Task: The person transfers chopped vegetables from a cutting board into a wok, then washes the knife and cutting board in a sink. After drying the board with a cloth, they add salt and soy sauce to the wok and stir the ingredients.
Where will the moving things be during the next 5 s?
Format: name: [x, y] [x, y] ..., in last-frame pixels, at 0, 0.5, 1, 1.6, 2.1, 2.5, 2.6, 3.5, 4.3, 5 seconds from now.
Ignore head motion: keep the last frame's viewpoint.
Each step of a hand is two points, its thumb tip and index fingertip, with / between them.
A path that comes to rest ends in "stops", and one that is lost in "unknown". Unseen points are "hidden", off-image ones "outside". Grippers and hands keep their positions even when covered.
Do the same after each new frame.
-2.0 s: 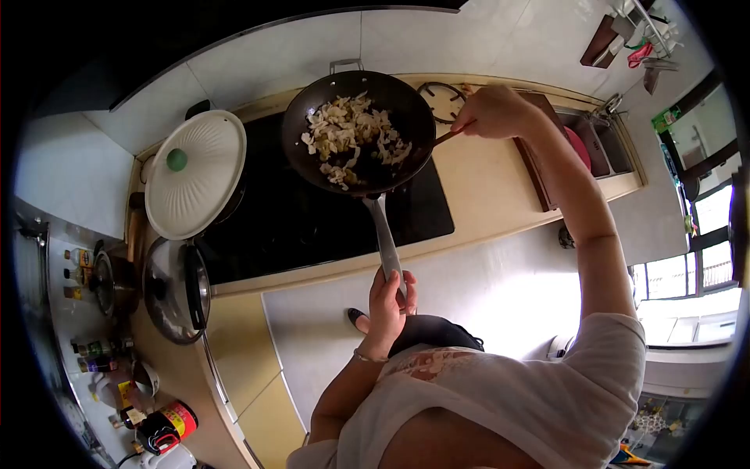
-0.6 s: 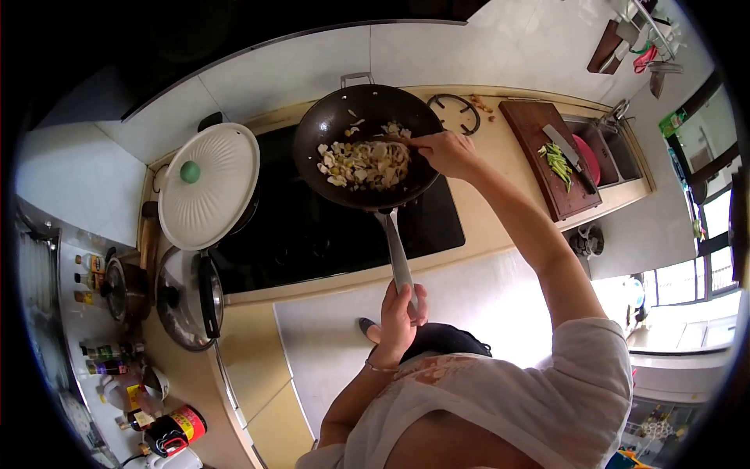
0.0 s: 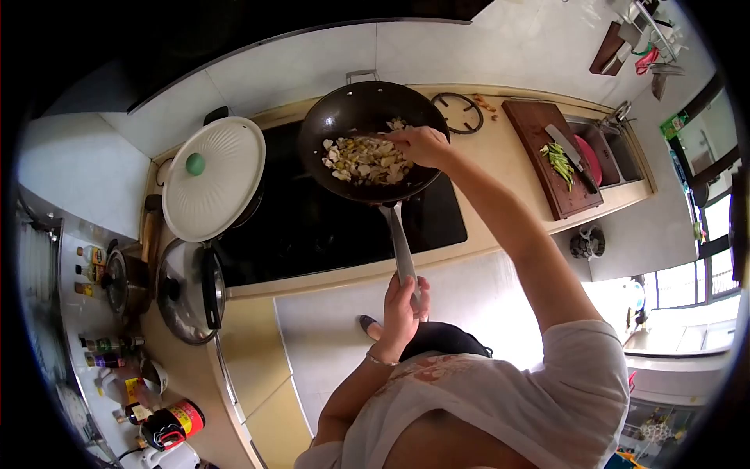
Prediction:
red and black wok: [374, 142] [374, 141] [379, 141] [389, 136] stops
wooden spatula: [377, 138] [415, 128] [416, 174] [434, 184] stops
cleaver with black handle: [570, 154] [570, 154] [570, 154] [570, 154] [583, 158] [590, 202] [585, 208] [562, 176] [489, 144] [462, 139]
chopped green vegetables: [559, 162] [559, 162] [559, 162] [559, 162] [559, 162] [559, 162] [559, 162] [563, 161] [431, 100] [396, 128]
left hand: [409, 278]/[415, 264] [409, 278]/[416, 264] [410, 278]/[412, 272] [408, 299]/[421, 288] [541, 182]/[539, 183] [563, 138]/[557, 127] [562, 144]/[558, 130] [572, 169]/[574, 161] [457, 101]/[445, 92] [449, 120]/[449, 88]
right hand: [398, 146]/[390, 138] [440, 149]/[428, 139] [444, 205]/[439, 189] [583, 186]/[590, 166] [589, 180]/[590, 166] [585, 218]/[580, 220] [578, 222]/[573, 225] [557, 186]/[555, 188] [508, 151]/[508, 162] [486, 155]/[485, 166]

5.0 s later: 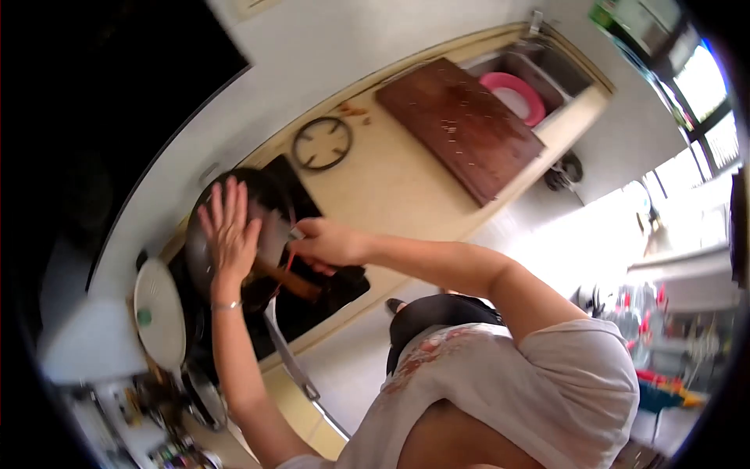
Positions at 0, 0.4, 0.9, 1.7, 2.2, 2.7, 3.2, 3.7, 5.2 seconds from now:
cleaver with black handle: [272, 232] [302, 199] [356, 156] [539, 98] [536, 84] [520, 97] [513, 98] [511, 100] [525, 87]
left hand: [254, 218]/[237, 184] [207, 237]/[204, 237] [222, 244]/[214, 242] [513, 123]/[507, 124] [532, 99]/[535, 98] [519, 106]/[517, 108] [518, 109]/[512, 110] [516, 111]/[510, 111] [519, 106]/[519, 107]
right hand: [293, 244]/[303, 251] [332, 225]/[339, 231] [387, 192]/[387, 188] [548, 150]/[551, 124] [566, 110]/[562, 104] [522, 93]/[522, 104] [506, 97]/[506, 101] [512, 92]/[512, 102] [544, 97]/[532, 97]

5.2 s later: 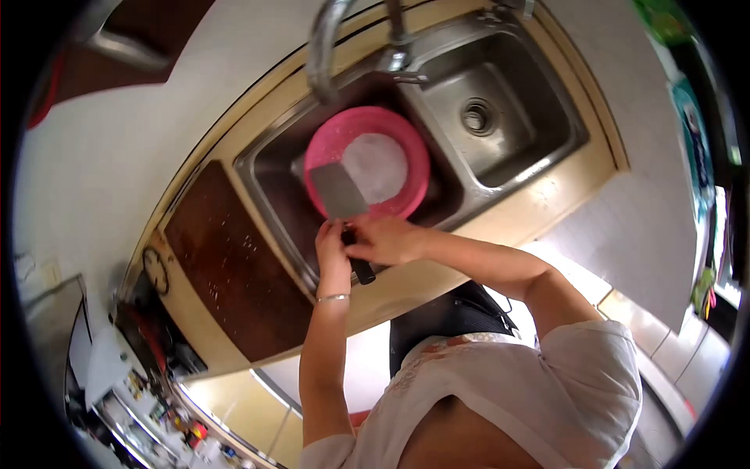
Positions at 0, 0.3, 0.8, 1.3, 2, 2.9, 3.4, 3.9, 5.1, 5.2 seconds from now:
cleaver with black handle: [341, 202] [382, 195] [503, 122] [475, 111] [481, 99] [481, 119] stops
dark wooden cutting board: [234, 264] [234, 264] [234, 264] [234, 264] [241, 270] [286, 243] [288, 252] [268, 280] [283, 288] [285, 288]
left hand: [339, 223]/[345, 217] [376, 220]/[383, 212] [370, 222]/[358, 216] [275, 341]/[273, 335] [234, 327]/[235, 329] [200, 277]/[200, 270] [191, 245]/[194, 244] [195, 357]/[201, 344] [244, 374]/[230, 362] [244, 373]/[230, 361]
right hand: [354, 252]/[352, 224] [433, 264]/[414, 215] [510, 160]/[515, 134] [478, 142]/[482, 127] [478, 118]/[478, 109] [383, 196]/[395, 179] [381, 192]/[386, 189] [281, 145]/[295, 155] [202, 320]/[183, 293] [203, 328]/[182, 296]

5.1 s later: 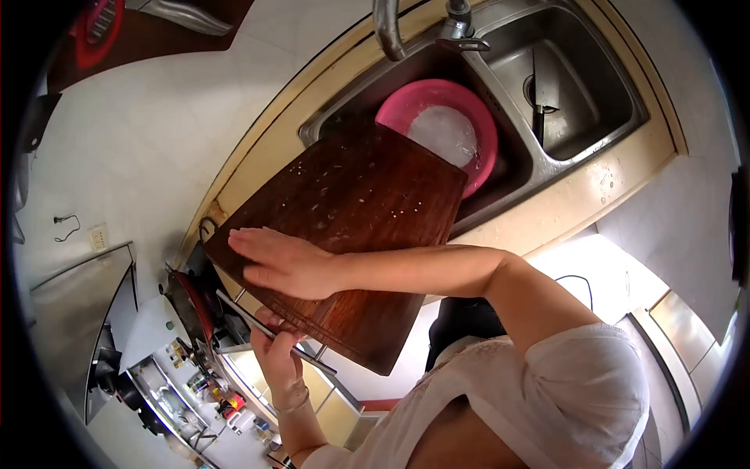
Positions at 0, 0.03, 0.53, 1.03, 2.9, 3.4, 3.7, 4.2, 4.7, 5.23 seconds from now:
dark wooden cutting board: [346, 234] [347, 234] [340, 229] [357, 230] hidden [343, 280] [322, 302] [339, 276] [343, 224] [327, 184]
right hand: [253, 271]/[237, 245] [253, 280]/[235, 248] [445, 110]/[444, 115] [304, 295]/[281, 259] unknown

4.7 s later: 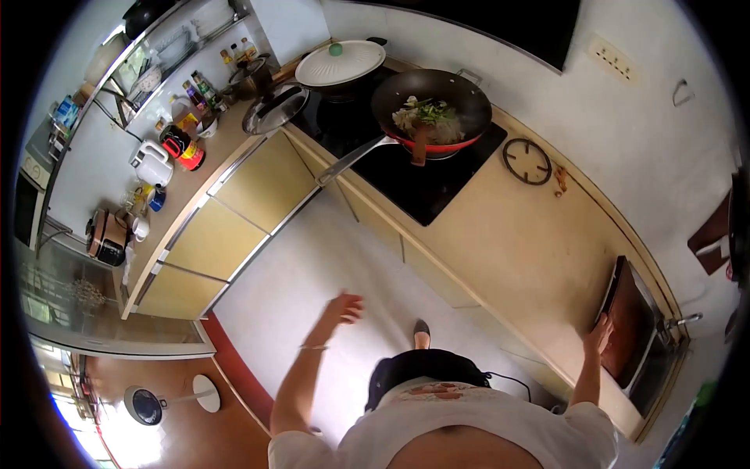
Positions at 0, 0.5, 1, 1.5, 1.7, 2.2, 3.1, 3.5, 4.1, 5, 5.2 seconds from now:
dark wooden cutting board: [625, 322] [623, 298] [623, 320] [623, 320] [623, 320] [623, 320] [643, 333] [683, 349] [675, 333] [664, 332] [663, 333]
beige dishcloth: hidden hidden [181, 160] [177, 200] [228, 228] [497, 437] [625, 392] [624, 341] [640, 329] [613, 338] [636, 327]
left hand: [346, 288]/[363, 299] [212, 242]/[212, 240] [186, 170]/[186, 162] [177, 192]/[176, 189] [214, 211]/[230, 217] [537, 371]/[532, 368] [628, 283]/[626, 291] [676, 296]/[676, 307] [666, 275]/[668, 286] [656, 272]/[658, 283] [655, 271]/[657, 283]
right hand: [589, 326]/[605, 314] [587, 308]/[589, 312] [488, 322]/[489, 326] [365, 370]/[368, 373] [328, 325]/[338, 328] [499, 443]/[511, 433] [631, 392]/[628, 388] [625, 343]/[624, 342] [641, 332]/[639, 327] [609, 340]/[610, 335] [636, 331]/[634, 329]

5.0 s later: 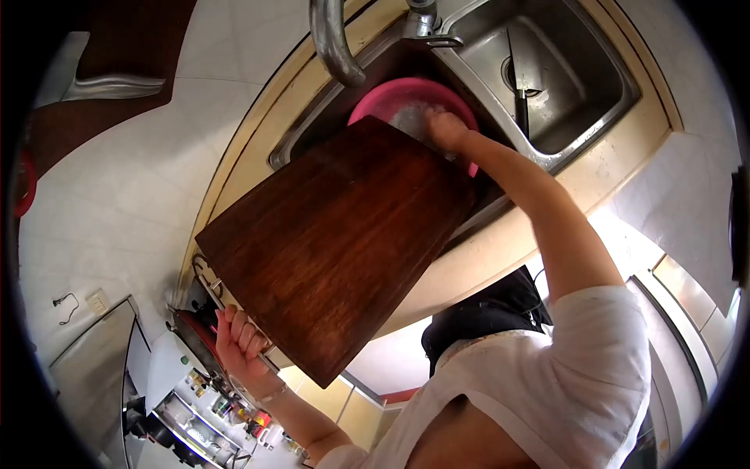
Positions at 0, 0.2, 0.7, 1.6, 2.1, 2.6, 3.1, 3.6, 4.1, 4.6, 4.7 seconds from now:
dark wooden cutting board: [334, 240] [334, 244] [331, 239] [345, 239] [337, 241] [317, 252] [314, 240] [293, 260] [299, 257] [308, 243] [310, 242]
beige dishcloth: [431, 120] [365, 189] [372, 146] [354, 225] [437, 126] [310, 288] [420, 120] [392, 226] [237, 219] [415, 113] [408, 115]
right hand: [429, 134]/[425, 124] [370, 194]/[370, 188] [369, 157]/[373, 151] [373, 244]/[365, 231] [433, 143]/[428, 135] [327, 318]/[324, 308] [422, 127]/[420, 118] [404, 251]/[401, 240] [247, 225]/[247, 218] [415, 121]/[412, 112] [409, 124]/[406, 115]

